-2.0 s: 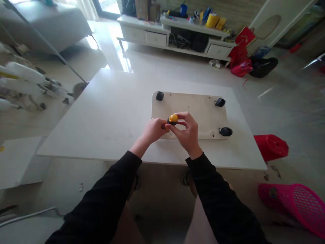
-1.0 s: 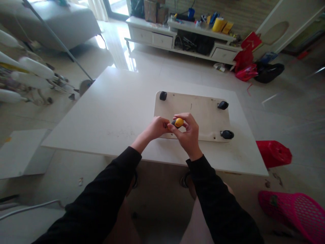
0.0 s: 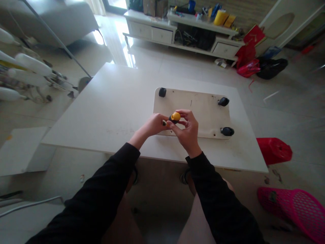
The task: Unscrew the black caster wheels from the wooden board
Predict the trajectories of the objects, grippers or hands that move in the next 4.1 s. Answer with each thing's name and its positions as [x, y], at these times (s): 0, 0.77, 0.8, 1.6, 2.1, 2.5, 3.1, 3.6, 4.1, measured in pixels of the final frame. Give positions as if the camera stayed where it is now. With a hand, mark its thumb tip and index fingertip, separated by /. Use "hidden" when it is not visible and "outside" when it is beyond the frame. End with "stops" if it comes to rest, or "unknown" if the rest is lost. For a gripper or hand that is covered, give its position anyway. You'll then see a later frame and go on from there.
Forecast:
left hand: [171, 126]/[165, 129] [160, 126]/[164, 120] [160, 126]/[164, 120] [164, 127]/[167, 125] [168, 126]/[166, 128] stops

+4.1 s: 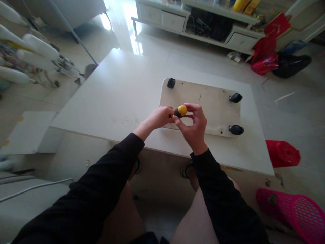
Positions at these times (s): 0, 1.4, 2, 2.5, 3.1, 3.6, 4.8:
yellow and black screwdriver: [178, 113] [190, 111] [187, 111] stops
left hand: [174, 119]/[173, 120] [169, 126]/[169, 124] [170, 124]/[169, 123] stops
right hand: [175, 117]/[183, 106] [185, 111]/[196, 104] [182, 113]/[192, 105] [183, 116]/[188, 103] [185, 116]/[191, 105] [185, 117]/[190, 105] [189, 114]/[190, 101]

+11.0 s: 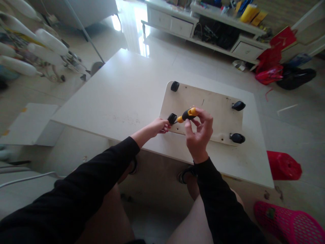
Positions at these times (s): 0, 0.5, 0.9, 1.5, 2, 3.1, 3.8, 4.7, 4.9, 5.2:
yellow and black screwdriver: [185, 116] [186, 117] [185, 117] [185, 116] [185, 118] [191, 115] [190, 115] [194, 116] [193, 115] [196, 116]
left hand: [170, 125]/[170, 126] [171, 125]/[170, 126] [171, 125]/[170, 126] [171, 126]/[170, 126] [170, 125]/[170, 127] [173, 126]/[172, 125] [174, 124]/[172, 125] [134, 107]/[131, 107] [130, 107]/[127, 108] [135, 104]/[134, 105]
right hand: [187, 121]/[194, 109] [183, 122]/[194, 112] [182, 122]/[194, 113] [187, 122]/[194, 111] [184, 123]/[196, 112] [189, 120]/[201, 112] [189, 120]/[199, 112] [192, 117]/[202, 109] [191, 117]/[201, 109] [194, 117]/[205, 108]

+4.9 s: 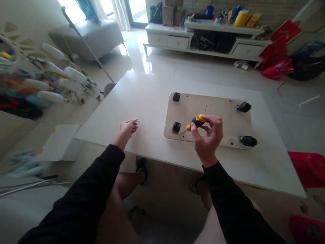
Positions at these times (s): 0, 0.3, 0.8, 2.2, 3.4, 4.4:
yellow and black screwdriver: [194, 123] [198, 124] [187, 125] [178, 127] [173, 127] [175, 126]
left hand: [138, 120]/[135, 121] [141, 118]/[141, 118] [167, 130]/[170, 126] [168, 129]/[173, 126] [174, 131]/[179, 131] [177, 130]/[179, 129]
right hand: [193, 125]/[201, 117] [196, 125]/[204, 116] [186, 129]/[194, 121] [178, 133]/[182, 125] [173, 132]/[177, 123] [172, 128]/[180, 116]

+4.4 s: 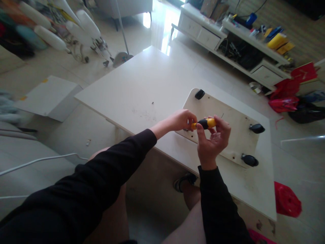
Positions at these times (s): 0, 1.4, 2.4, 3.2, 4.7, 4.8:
yellow and black screwdriver: [202, 124] [202, 125] [217, 131] [222, 133] stops
small dark screw: hidden hidden hidden hidden [183, 126] [177, 119]
left hand: [192, 128]/[194, 128] [190, 130]/[191, 132] [186, 128]/[190, 123] [183, 129]/[183, 129] [181, 126]/[182, 126] [175, 120]/[177, 120]
right hand: [196, 126]/[214, 116] [198, 127]/[213, 120] [210, 125]/[233, 124] [215, 127]/[237, 126] [214, 127]/[233, 125] [215, 127]/[234, 126]

